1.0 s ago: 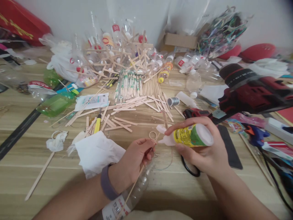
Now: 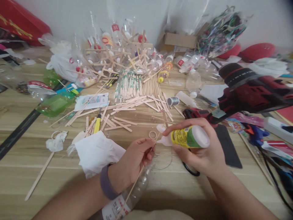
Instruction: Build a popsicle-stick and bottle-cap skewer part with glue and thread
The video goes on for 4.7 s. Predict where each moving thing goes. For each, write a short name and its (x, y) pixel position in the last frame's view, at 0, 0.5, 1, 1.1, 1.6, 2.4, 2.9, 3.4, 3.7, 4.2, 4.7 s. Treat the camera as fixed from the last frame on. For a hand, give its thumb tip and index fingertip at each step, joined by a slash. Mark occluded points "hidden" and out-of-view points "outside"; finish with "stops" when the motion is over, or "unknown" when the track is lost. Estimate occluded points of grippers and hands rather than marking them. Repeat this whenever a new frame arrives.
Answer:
glue bottle with yellow-green label: (186, 137) (183, 142) (181, 142) (181, 142) (180, 139) (181, 139) (184, 135) (186, 140) (186, 142) (190, 141) (185, 143)
right hand: (171, 144)/(180, 130) (166, 149)/(174, 134) (165, 149)/(171, 134) (166, 148)/(171, 134) (165, 147)/(171, 133) (166, 146)/(169, 135) (170, 141)/(176, 129) (169, 148)/(176, 132) (168, 150)/(174, 134) (171, 149)/(179, 132) (168, 151)/(174, 134)

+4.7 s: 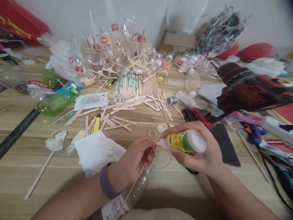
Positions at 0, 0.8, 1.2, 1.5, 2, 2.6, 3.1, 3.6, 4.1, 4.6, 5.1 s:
glue bottle with yellow-green label: (184, 141) (186, 137) (185, 138) (184, 138) (196, 137) (194, 136) (192, 137) stops
left hand: (157, 142)/(154, 147) (165, 142)/(157, 149) (163, 140)/(157, 150) (162, 140)/(157, 150) (161, 142)/(155, 150) (163, 144)/(159, 147) stops
right hand: (167, 149)/(173, 132) (169, 145)/(174, 130) (169, 144)/(175, 131) (169, 145)/(174, 131) (175, 144)/(186, 128) (174, 142)/(185, 127) (172, 144)/(182, 129) (172, 144)/(181, 129) (173, 144)/(180, 128) (172, 142)/(179, 128) (174, 142)/(181, 128)

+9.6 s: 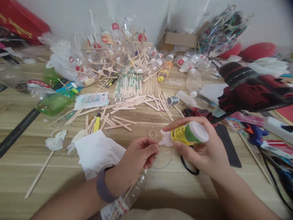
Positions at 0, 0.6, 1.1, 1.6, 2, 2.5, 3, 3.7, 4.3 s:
glue bottle with yellow-green label: (186, 134) (193, 135) (187, 137) stops
right hand: (170, 141)/(177, 126) (175, 140)/(183, 128) (172, 144)/(176, 131) (172, 144)/(176, 131) (172, 145)/(176, 132) stops

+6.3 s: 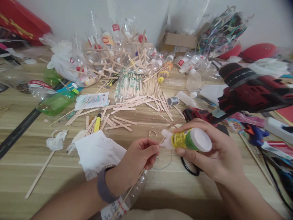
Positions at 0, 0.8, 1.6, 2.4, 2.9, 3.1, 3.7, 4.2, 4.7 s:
glue bottle with yellow-green label: (188, 140) (187, 139) (187, 140) (207, 133) (181, 134) (170, 126) (167, 126) stops
wooden skewer with bottle cap and popsicle sticks: (154, 152) (154, 152) (154, 152) (152, 149) (146, 144) (147, 144) (149, 147) (150, 148) (150, 150)
left hand: (163, 147)/(159, 149) (163, 147)/(159, 148) (163, 148)/(158, 149) (162, 144)/(157, 146) (154, 134)/(151, 136) (155, 135)/(151, 137) (158, 138)/(154, 140) (161, 140)/(156, 140) (161, 140)/(158, 143)
right hand: (173, 147)/(176, 135) (173, 146)/(177, 134) (172, 146)/(177, 135) (210, 137)/(201, 124) (173, 135)/(176, 129) (163, 128)/(169, 123) (174, 130)/(174, 126) (164, 134)/(161, 133) (158, 136)/(157, 136)

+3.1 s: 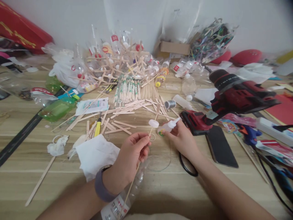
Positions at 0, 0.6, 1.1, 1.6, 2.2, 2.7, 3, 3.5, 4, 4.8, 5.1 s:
wooden skewer with bottle cap and popsicle sticks: (146, 146) (148, 148) (149, 149) (149, 152) (151, 148) (151, 150) (150, 150) (151, 151) (149, 151) (147, 148) (147, 148)
length of thin grey thread: (169, 164) (169, 164) (168, 165) (166, 166) (168, 164) (168, 164) (168, 164) (168, 165) (166, 166) (162, 168) (163, 168)
left hand: (153, 137)/(149, 139) (156, 140)/(153, 143) (158, 141)/(154, 142) (159, 141)/(156, 145) (161, 141)/(155, 144) (162, 141)/(156, 147) (162, 141)/(157, 148) (162, 141)/(158, 148) (161, 141)/(157, 146) (155, 139)/(151, 144) (153, 137)/(150, 144)
right hand: (161, 130)/(166, 126) (171, 132)/(171, 128) (162, 136)/(158, 135) (156, 138)/(155, 138) (163, 132)/(158, 129) (158, 137)/(155, 140) (157, 138)/(157, 142) (156, 139)/(156, 141) (157, 137)/(156, 141) (155, 140)/(154, 141) (155, 142)/(152, 141)

